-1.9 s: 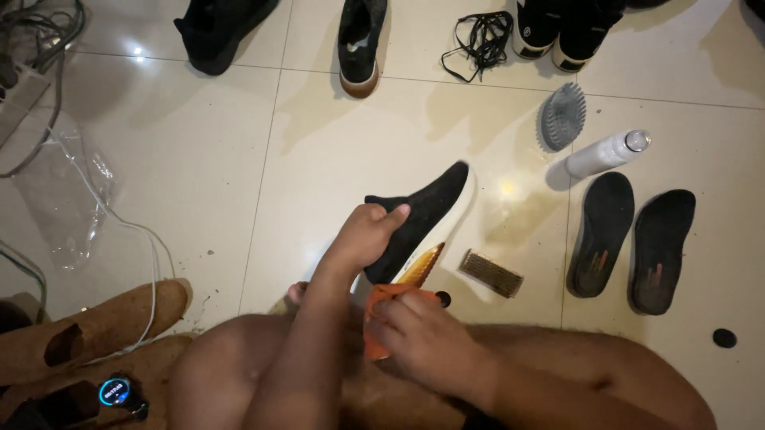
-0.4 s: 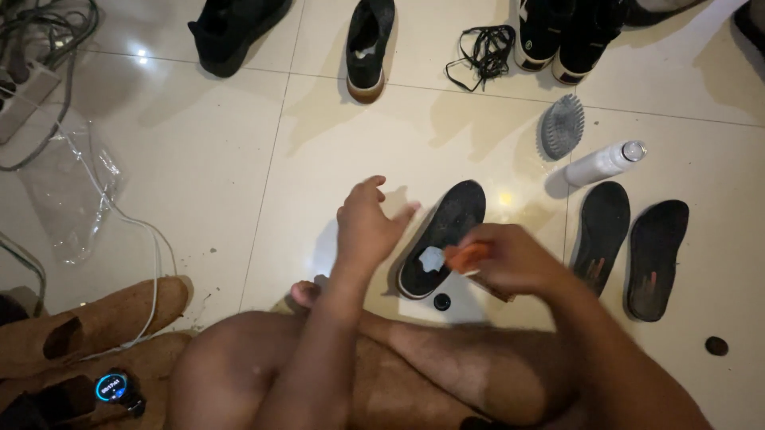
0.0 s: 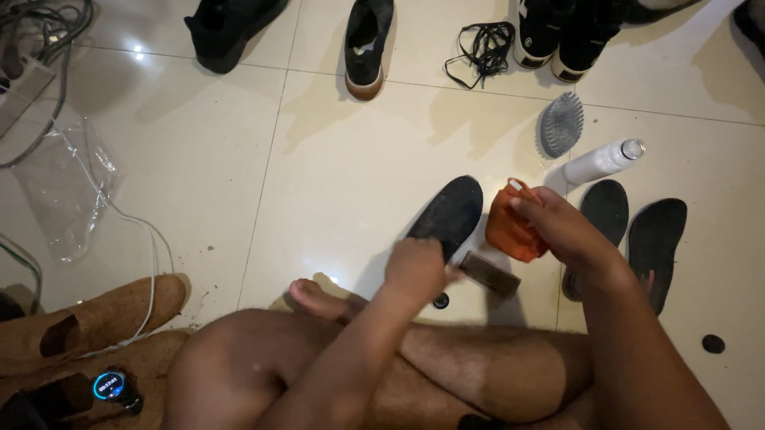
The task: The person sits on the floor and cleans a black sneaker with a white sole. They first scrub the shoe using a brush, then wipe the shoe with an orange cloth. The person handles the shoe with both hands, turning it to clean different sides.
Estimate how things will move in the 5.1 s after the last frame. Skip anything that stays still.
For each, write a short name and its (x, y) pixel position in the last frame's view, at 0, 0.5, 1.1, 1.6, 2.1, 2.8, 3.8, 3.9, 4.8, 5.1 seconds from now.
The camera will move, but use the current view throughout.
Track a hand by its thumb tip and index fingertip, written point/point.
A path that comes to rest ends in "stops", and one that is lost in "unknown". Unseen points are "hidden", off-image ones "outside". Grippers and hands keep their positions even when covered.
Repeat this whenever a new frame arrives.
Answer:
black sneaker with white and amber sole: (445, 225) (416, 222) (409, 218) (413, 221) (408, 220) (417, 218) (423, 205) (423, 205) (427, 202) (426, 198)
orange cloth: (514, 223) (465, 198) (420, 232) (451, 162) (428, 203) (436, 195) (388, 268) (403, 241) (411, 241) (400, 254)
left hand: (458, 281)/(430, 259) (419, 236)/(398, 228) (410, 240)/(387, 232) (409, 250)/(391, 237) (410, 248)/(394, 234) (410, 216)/(397, 229) (411, 213)/(399, 221) stops
right hand: (511, 201)/(515, 203) (463, 196)/(491, 169) (418, 254)/(420, 235) (448, 170)/(440, 166) (429, 229)/(426, 212) (432, 226)/(435, 219) (394, 284)/(397, 279) (408, 254)/(412, 259) (420, 268)/(420, 255) (416, 261)/(407, 255)

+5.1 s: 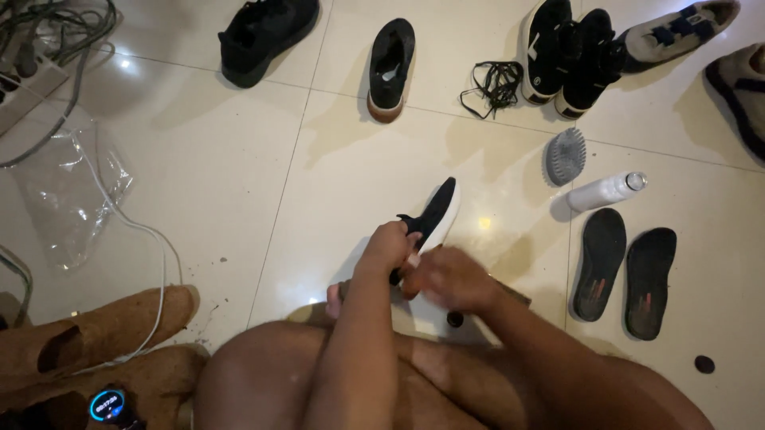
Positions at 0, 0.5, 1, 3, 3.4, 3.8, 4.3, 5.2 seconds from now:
black sneaker with white and amber sole: (430, 223) (432, 228) (428, 238) (422, 235) (454, 206) (493, 292) (483, 315) (479, 254)
orange cloth: (414, 275) (414, 280) (466, 186) (402, 336) (605, 359) outside (688, 378) (559, 351)
left hand: (419, 239)/(408, 245) (420, 239)/(408, 248) (421, 242)/(408, 250) (409, 213)/(404, 230) (449, 253)/(462, 217) (528, 336)/(530, 291) (558, 390)/(562, 375) (520, 288)/(509, 268)
right hand: (429, 282)/(420, 277) (418, 298)/(410, 284) (460, 202)/(459, 197) (408, 320)/(394, 314) (604, 359)/(607, 342) outside/(651, 429) (647, 396)/(659, 369) (570, 369)/(551, 338)

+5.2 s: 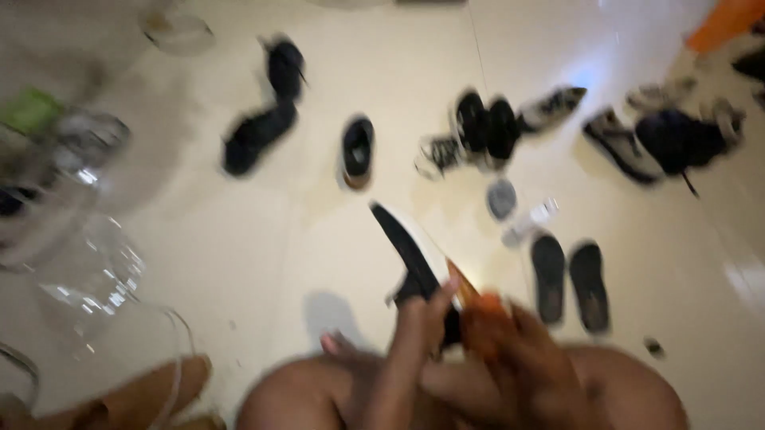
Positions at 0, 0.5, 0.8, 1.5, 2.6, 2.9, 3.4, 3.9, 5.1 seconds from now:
black sneaker with white and amber sole: (421, 265) (422, 268) (426, 263) (487, 319) (477, 297) (462, 282) (441, 272) (437, 289) (429, 280)
orange cloth: (486, 322) (491, 287) (477, 310) (535, 258) (511, 305) (493, 284) (476, 291) (477, 293) (508, 276)
left hand: (451, 281)/(444, 274) (450, 281)/(450, 291) (451, 285)/(454, 296) (489, 359)/(490, 342) (480, 350)/(471, 316) (469, 315)/(430, 293) (455, 288)/(423, 264) (451, 305)/(435, 280) (384, 311)/(385, 294)
right hand: (495, 333)/(480, 315) (491, 309)/(481, 288) (481, 348)/(464, 320) (528, 277)/(518, 275) (513, 275)/(479, 287) (492, 279)/(471, 264) (454, 304)/(459, 276) (465, 299)/(469, 271) (499, 274)/(509, 274)

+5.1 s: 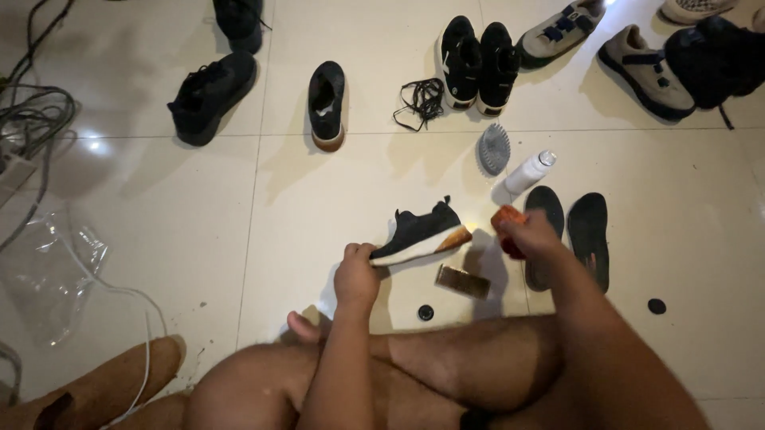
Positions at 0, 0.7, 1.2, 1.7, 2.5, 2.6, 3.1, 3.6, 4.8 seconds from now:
black sneaker with white and amber sole: (421, 236) (411, 237) (397, 234) (384, 237) (384, 239) (375, 238) (397, 252) (401, 253) (390, 252)
orange cloth: (509, 228) (445, 229) (430, 241) (426, 235) (434, 237) (418, 243) (425, 228) (433, 235) (411, 238)
left hand: (373, 271)/(374, 253) (393, 268)/(380, 253) (406, 259)/(389, 242) (393, 256)/(373, 235) (379, 249)/(352, 220) (366, 244)/(337, 220) (363, 247)/(349, 234) (380, 238)/(353, 238) (372, 238)/(361, 248)
right hand: (498, 227)/(511, 226) (445, 239)/(441, 217) (433, 248)/(428, 220) (416, 252)/(411, 226) (433, 254)/(423, 240) (426, 267)/(409, 244) (416, 247)/(415, 234) (433, 250)/(433, 226) (408, 257)/(414, 235)

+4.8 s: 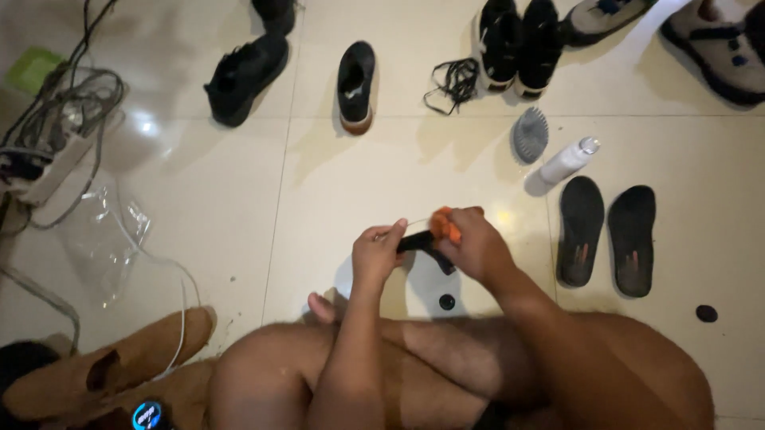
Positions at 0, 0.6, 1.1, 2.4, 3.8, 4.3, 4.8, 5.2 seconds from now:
smartwatch with glowing blue face: (146, 414) (146, 414) (146, 414) hidden hidden hidden hidden (189, 116)
right hand: (440, 245)/(447, 223) (445, 241)/(447, 219) stops

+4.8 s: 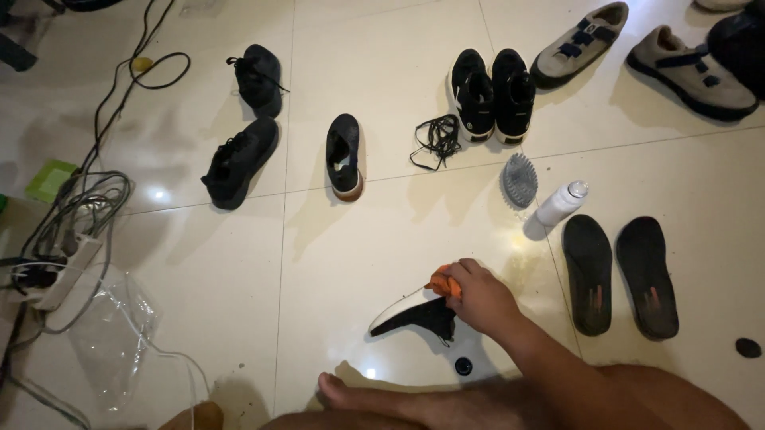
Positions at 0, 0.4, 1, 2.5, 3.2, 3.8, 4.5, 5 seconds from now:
black sneaker with white and amber sole: (417, 314) (416, 309) (415, 310) (437, 315) (446, 296) (427, 309) (439, 311) (441, 308)
orange cloth: (445, 283) (448, 282) (452, 286) (466, 290) (427, 316) (435, 294) (466, 278) (467, 276)
smartwatch with glowing blue face: hidden (174, 229) (216, 190) (211, 221) stops
left hand: (133, 399)/(112, 403) (197, 238)/(164, 230) (230, 201)/(204, 194) (408, 333)/(388, 293) (390, 319)/(393, 321) (390, 331)/(392, 332) (395, 338)/(393, 335) (395, 334)/(395, 331)
right hand: (453, 297)/(446, 275) (451, 299)/(445, 274) (455, 310)/(448, 276) (473, 305)/(464, 281) (428, 325)/(419, 307) (433, 302)/(427, 293) (474, 285)/(467, 267) (474, 284)/(465, 277)

